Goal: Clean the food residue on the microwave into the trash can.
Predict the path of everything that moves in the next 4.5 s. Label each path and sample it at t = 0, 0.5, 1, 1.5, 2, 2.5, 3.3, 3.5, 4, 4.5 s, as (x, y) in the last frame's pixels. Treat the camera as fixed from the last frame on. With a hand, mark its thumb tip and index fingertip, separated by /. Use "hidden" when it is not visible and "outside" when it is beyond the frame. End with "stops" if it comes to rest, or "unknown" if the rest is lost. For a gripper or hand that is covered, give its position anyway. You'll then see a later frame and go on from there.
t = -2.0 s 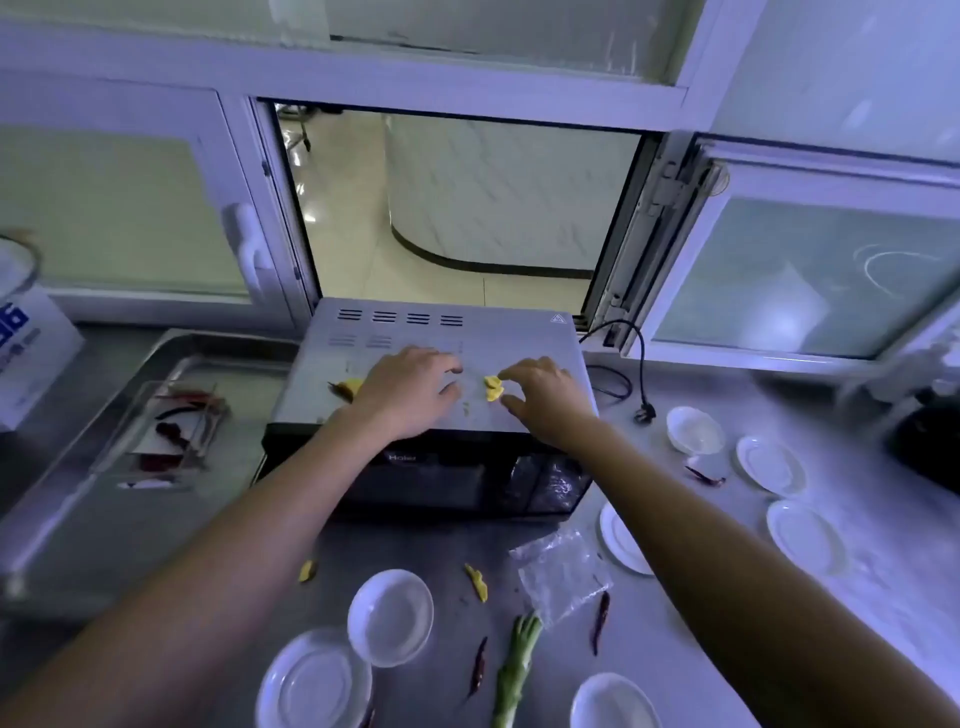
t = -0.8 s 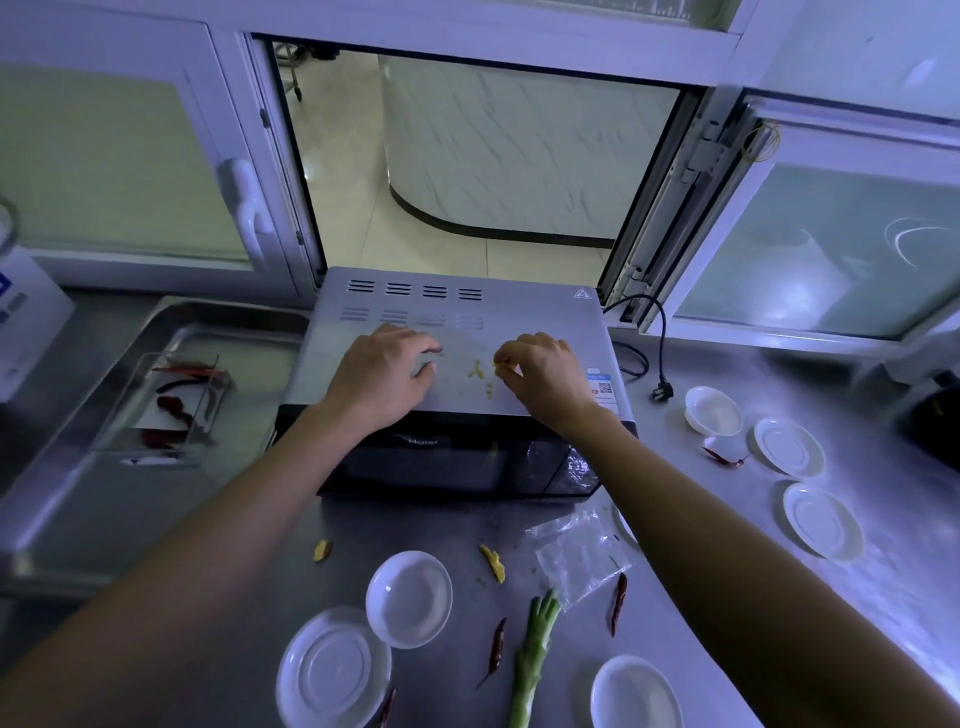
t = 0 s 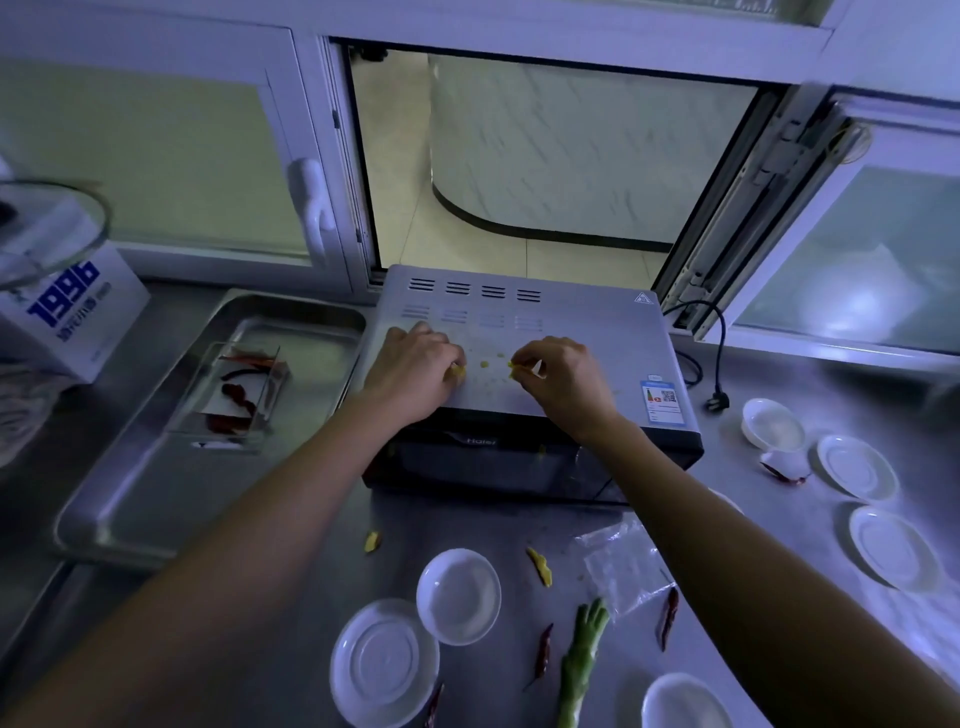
small yellow food scrap: (513, 368) (526, 374) (531, 380) (535, 382) (551, 383) (836, 537) outside outside outside outside
small yellow food scrap: (458, 371) (462, 371) (470, 368) (478, 364) (487, 361) (770, 488) outside outside outside outside
left hand: (461, 370)/(463, 358) (455, 366)/(464, 359) (456, 365)/(468, 365) (461, 361)/(463, 361) (481, 355)/(482, 355) (761, 477)/(757, 478) outside outside outside outside
right hand: (517, 370)/(516, 362) (529, 378)/(529, 371) (534, 385)/(535, 379) (542, 388)/(541, 383) (557, 387)/(558, 382) (846, 551)/(846, 544) outside outside outside outside

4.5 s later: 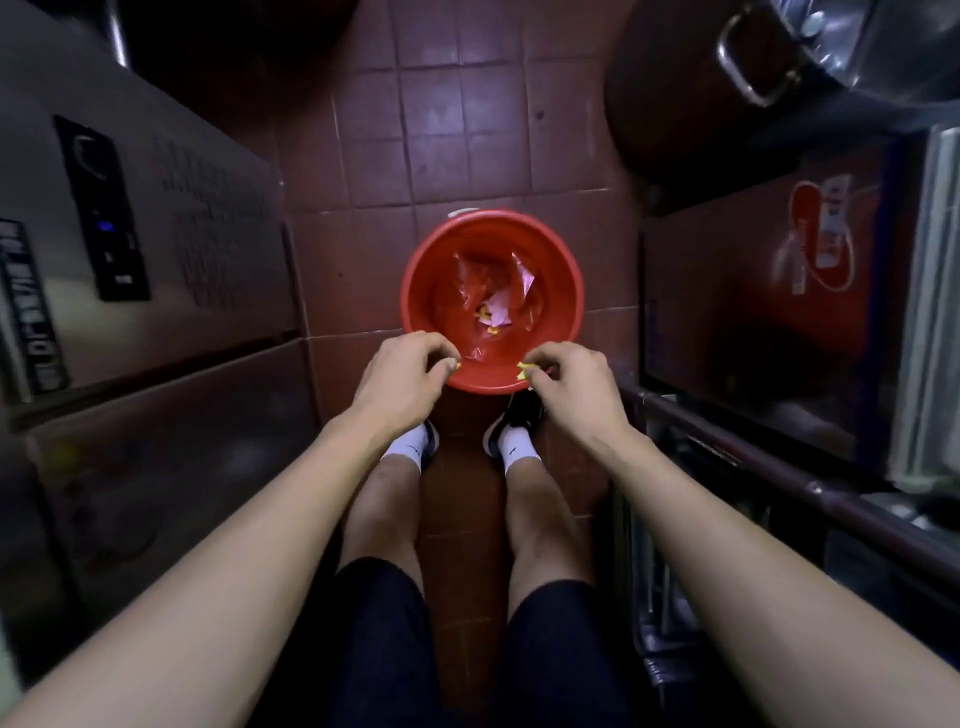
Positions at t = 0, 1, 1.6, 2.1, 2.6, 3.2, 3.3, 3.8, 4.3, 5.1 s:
small yellow food scrap: (522, 371) (493, 304) hidden hidden hidden hidden hidden hidden hidden hidden
small yellow food scrap: (456, 365) (479, 310) hidden hidden hidden hidden hidden hidden hidden hidden
left hand: (451, 362)/(460, 365) (475, 306)/(479, 311) (487, 310)/(493, 312) (482, 330)/(480, 317) (455, 358)/(441, 317) outside outside outside outside outside
right hand: (531, 370)/(524, 364) (505, 312)/(499, 302) (525, 321)/(518, 311) (531, 348)/(526, 338) (557, 336)/(539, 304) (203, 681)/(95, 576) outside outside outside outside

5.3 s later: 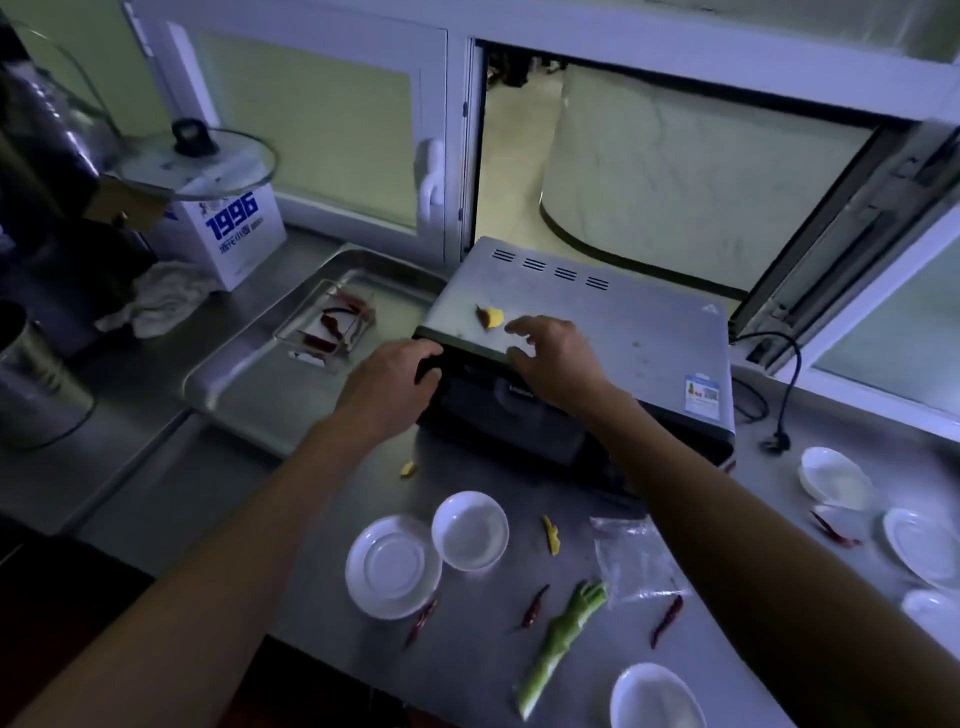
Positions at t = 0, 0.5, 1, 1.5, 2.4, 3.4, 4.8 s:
yellow food chunk with dark stem: (490, 317) (490, 314) (499, 323) (496, 437) (447, 485) (497, 517) outside
short yellow food piece: (406, 468) (406, 468) (406, 468) (407, 468) (407, 468) (462, 463) outside
left hand: (434, 369)/(438, 347) (413, 325)/(423, 310) (422, 331)/(432, 321) (419, 442)/(428, 428) (402, 469)/(404, 458) (456, 464)/(459, 460) outside
right hand: (514, 350)/(510, 329) (482, 313)/(494, 309) (496, 324)/(497, 317) (495, 448)/(494, 428) (450, 491)/(447, 482) (494, 519)/(500, 512) outside

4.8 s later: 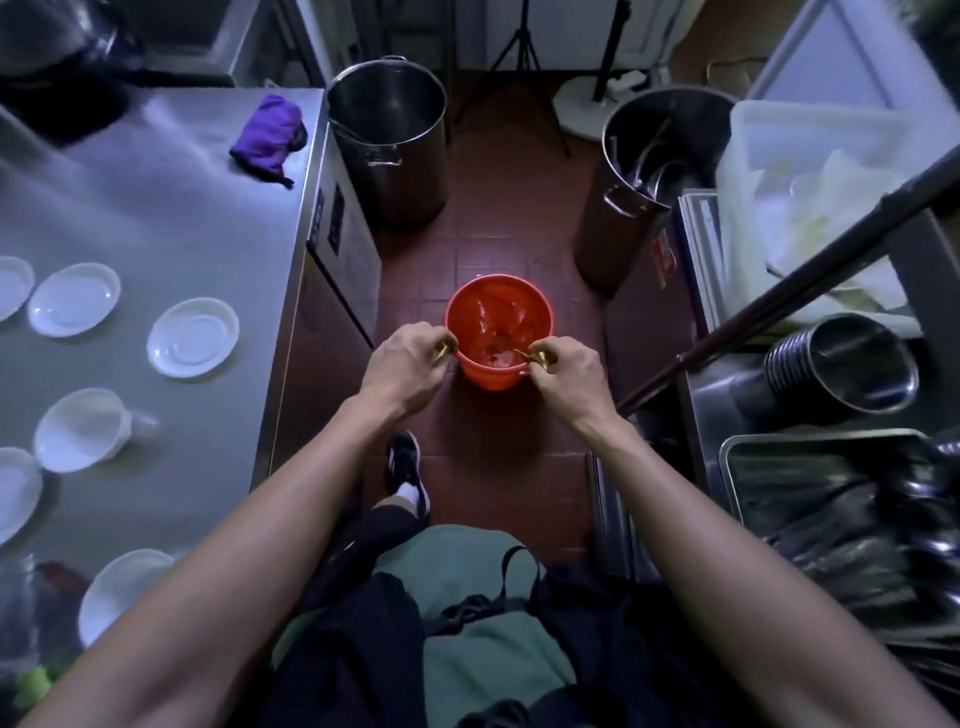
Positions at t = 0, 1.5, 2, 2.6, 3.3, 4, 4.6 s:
yellow food chunk with dark stem: (534, 357) (508, 316) (500, 332) hidden hidden hidden hidden
short yellow food piece: (444, 350) (478, 299) (479, 328) (493, 321) hidden hidden hidden
left hand: (450, 355)/(455, 351) (478, 301)/(481, 301) (478, 331)/(481, 330) (493, 324)/(494, 323) (491, 321)/(493, 320) (450, 223)/(444, 221) (337, 250)/(328, 245)
right hand: (533, 365)/(533, 348) (510, 316)/(507, 315) (504, 333)/(504, 332) (512, 334)/(509, 333) (514, 326)/(511, 323) (506, 218)/(502, 216) (394, 209)/(375, 195)

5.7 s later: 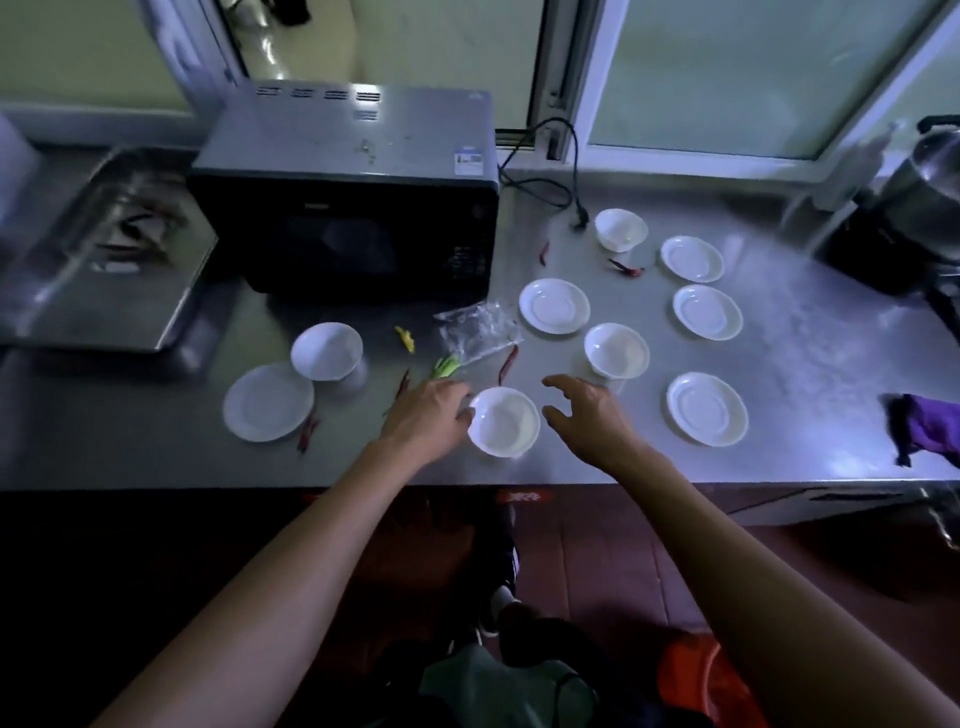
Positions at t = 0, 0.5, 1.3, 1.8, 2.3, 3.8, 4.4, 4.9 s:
long yellow peel scrap: (405, 339) (405, 339) (406, 336) (411, 335) (409, 330) (729, 490) outside outside
clear plastic bag: (478, 330) (478, 330) (470, 337) (472, 340) (478, 338) (827, 573) outside outside
left hand: (468, 409)/(470, 392) (424, 359)/(422, 347) (403, 337)/(403, 336) (406, 336)/(407, 331) (402, 334)/(407, 331) (717, 489)/(731, 489) outside (944, 724)/outside
right hand: (547, 410)/(547, 380) (506, 364)/(494, 342) (483, 356)/(471, 321) (470, 359)/(457, 313) (474, 355)/(470, 316) (782, 601)/(837, 556) outside outside

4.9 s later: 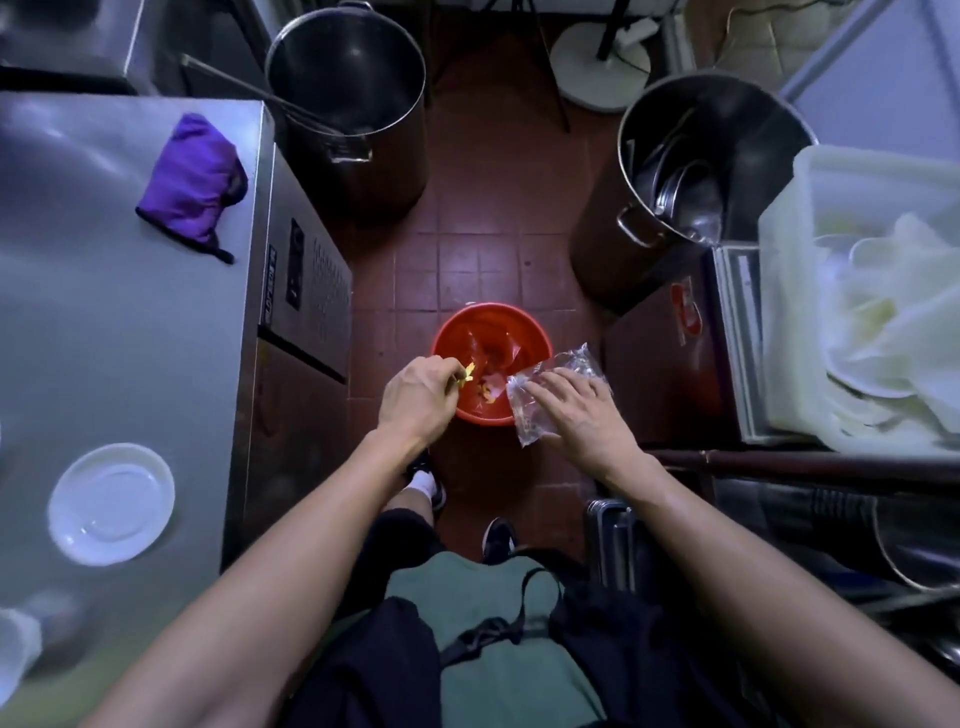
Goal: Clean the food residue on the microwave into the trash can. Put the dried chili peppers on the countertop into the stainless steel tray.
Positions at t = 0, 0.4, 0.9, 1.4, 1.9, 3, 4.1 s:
long yellow peel scrap: (466, 374) (450, 373) (463, 385) (467, 386) (477, 385) (488, 395) (488, 395)
clear plastic bag: (552, 392) (500, 361) (504, 358) (498, 358) (509, 363) stops
left hand: (456, 381)/(461, 375) (435, 356)/(441, 353) (458, 368)/(461, 363) (459, 369)/(464, 365) (470, 367)/(475, 364) (488, 372)/(485, 367) (438, 252)/(419, 240)
right hand: (539, 434)/(529, 380) (505, 397)/(489, 363) (511, 377)/(492, 359) (504, 369)/(485, 364) (510, 378)/(493, 370) (521, 383)/(510, 369) (494, 231)/(486, 201)

